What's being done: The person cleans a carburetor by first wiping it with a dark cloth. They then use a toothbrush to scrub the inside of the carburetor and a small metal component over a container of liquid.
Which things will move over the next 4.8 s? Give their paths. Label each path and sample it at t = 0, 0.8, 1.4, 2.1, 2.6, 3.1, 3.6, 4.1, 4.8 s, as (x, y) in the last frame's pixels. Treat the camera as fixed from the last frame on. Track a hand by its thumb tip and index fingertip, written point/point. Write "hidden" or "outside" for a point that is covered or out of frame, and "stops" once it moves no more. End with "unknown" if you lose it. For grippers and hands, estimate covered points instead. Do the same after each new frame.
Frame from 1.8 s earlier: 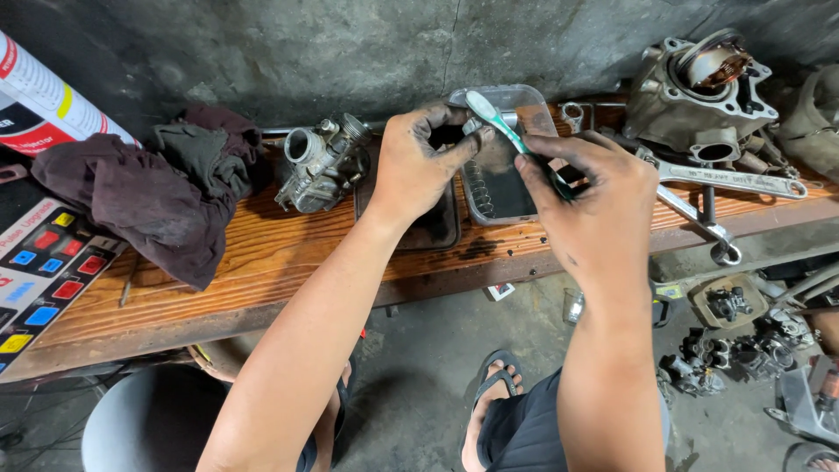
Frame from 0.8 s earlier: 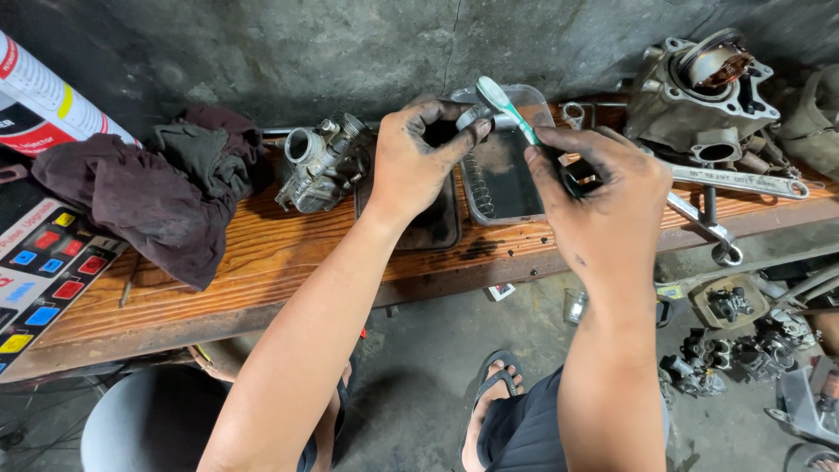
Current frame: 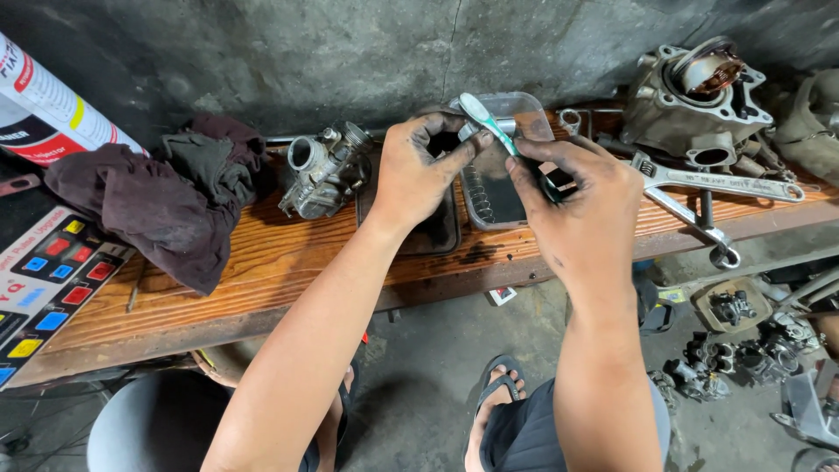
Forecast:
green and white toothbrush: (510, 147) (541, 137) (538, 159) (541, 144) (524, 141) (523, 149) (533, 151) (534, 142) (526, 152)
left hand: (488, 139)/(471, 139) (481, 134)/(474, 122) (479, 134)/(469, 118) (470, 138)/(462, 120) (481, 135)/(447, 88) (480, 134)/(463, 109) (483, 138)/(445, 87) (473, 131)/(431, 77) (481, 141)/(440, 85)
right hand: (512, 161)/(516, 147) (538, 148)/(540, 129) (536, 173)/(537, 162) (543, 158)/(541, 147) (526, 150)/(521, 141) (531, 160)/(525, 151) (538, 165)/(536, 151) (535, 155)/(535, 145) (525, 165)/(527, 156)

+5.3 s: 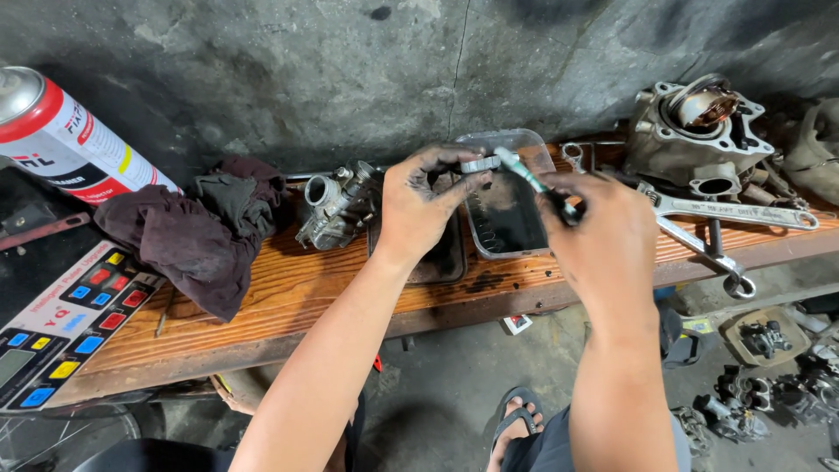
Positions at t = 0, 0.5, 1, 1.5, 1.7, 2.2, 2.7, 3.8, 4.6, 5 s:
green and white toothbrush: (539, 187) (517, 205) (551, 175) (546, 171) (533, 179) (543, 175) (544, 175) (529, 180) (532, 171) (557, 160)
left hand: (489, 178)/(474, 158) (488, 177)/(484, 154) (484, 173)/(479, 162) (487, 176)/(487, 162) (492, 176)/(490, 161) (489, 182)/(481, 168) (492, 181)/(488, 166) (488, 180)/(479, 156) (483, 185)/(477, 162) (476, 184)/(450, 122)
right hand: (543, 195)/(543, 182) (534, 217)/(524, 210) (551, 182)/(548, 174) (550, 173)/(546, 164) (534, 180)/(529, 173) (550, 177)/(542, 169) (549, 176)/(541, 169) (529, 183)/(527, 174) (536, 169)/(533, 164) (557, 163)/(557, 157)

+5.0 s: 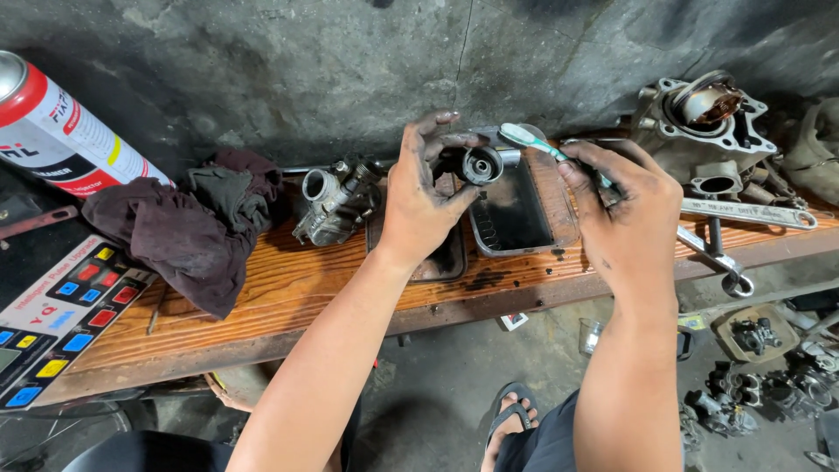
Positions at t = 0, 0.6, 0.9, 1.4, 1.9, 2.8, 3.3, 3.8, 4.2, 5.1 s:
green and white toothbrush: (561, 157) (534, 193) (536, 193) (536, 194) (529, 199) (528, 195) (526, 204) (529, 205) (530, 204) (518, 206)
round metal carburetor cap: (481, 165) (485, 167) (484, 166) (485, 166) (489, 164) (397, 214) (393, 232) (399, 230) (401, 231) hidden
left hand: (478, 180)/(452, 117) (474, 184)/(461, 150) (485, 184)/(468, 164) (492, 171)/(488, 137) (506, 187)/(488, 141) (418, 233)/(397, 210) (403, 248)/(394, 230) (413, 258)/(394, 228) (409, 252)/(396, 237) (507, 166)/(511, 160)
right hand: (561, 161)/(560, 154) (546, 201)/(540, 194) (551, 208)/(543, 202) (548, 204)/(542, 196) (542, 208)/(539, 199) (535, 202)/(545, 198) (531, 211)/(532, 196) (526, 213)/(529, 195) (527, 211)/(525, 197) (530, 218)/(531, 209)

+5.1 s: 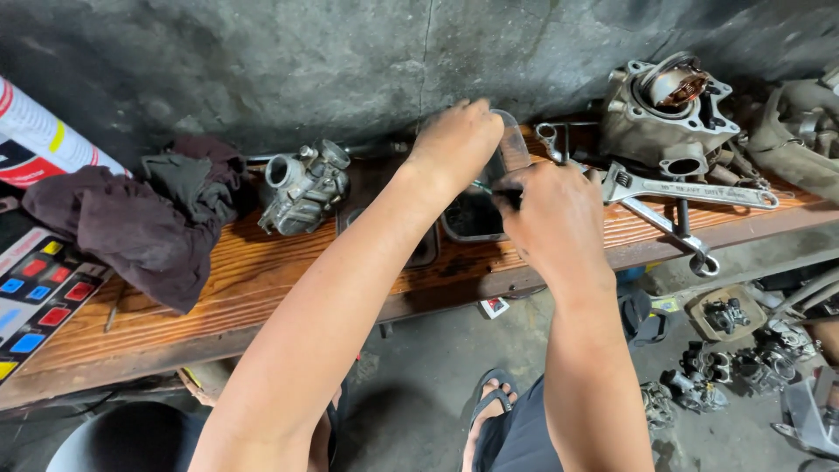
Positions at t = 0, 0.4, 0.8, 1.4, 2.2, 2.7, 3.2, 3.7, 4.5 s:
green and white toothbrush: (489, 190) (485, 187) (485, 185) (549, 147) (528, 157) (529, 157) (513, 164) (546, 147) (540, 134)
cylindrical metal throttle slide with needle: hidden hidden (486, 125) (476, 109) (483, 129) (484, 128) stops
left hand: (479, 151)/(483, 145) (472, 133)/(481, 144) (487, 152)/(488, 118) (482, 133)/(474, 76) (492, 151)/(490, 105) (494, 152)/(489, 101) (481, 142)/(475, 100) (483, 145)/(478, 99) (481, 139)/(476, 90)
right hand: (501, 203)/(502, 193) (499, 199)/(496, 189) (501, 197)/(496, 189) (558, 155)/(552, 142) (532, 165)/(528, 159) (532, 165)/(527, 159) (520, 178)/(515, 164) (560, 157)/(547, 149) (549, 142)/(536, 126)

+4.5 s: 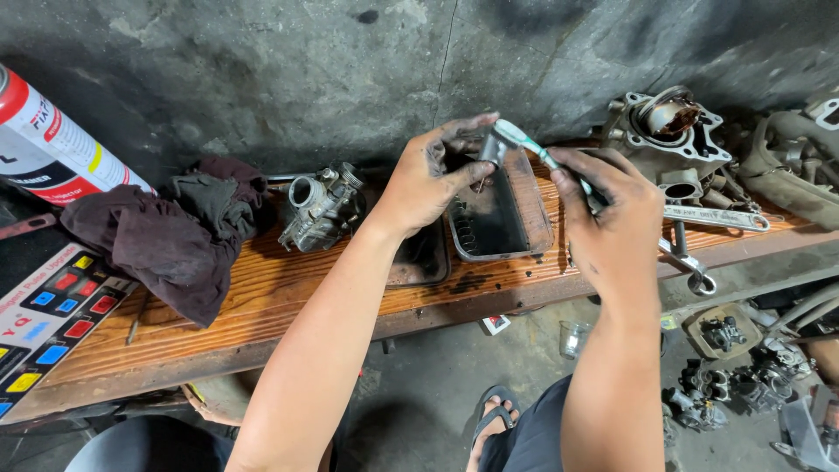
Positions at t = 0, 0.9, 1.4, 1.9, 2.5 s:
green and white toothbrush: (549, 161) (561, 158) (505, 190) (541, 170) (537, 164)
left hand: (492, 164)/(488, 119) (494, 161)/(492, 124) (485, 153)/(478, 113) stops
right hand: (558, 169)/(546, 154) (570, 163)/(560, 151) (518, 198)/(514, 191) (551, 179)/(539, 168) (546, 171)/(536, 157)

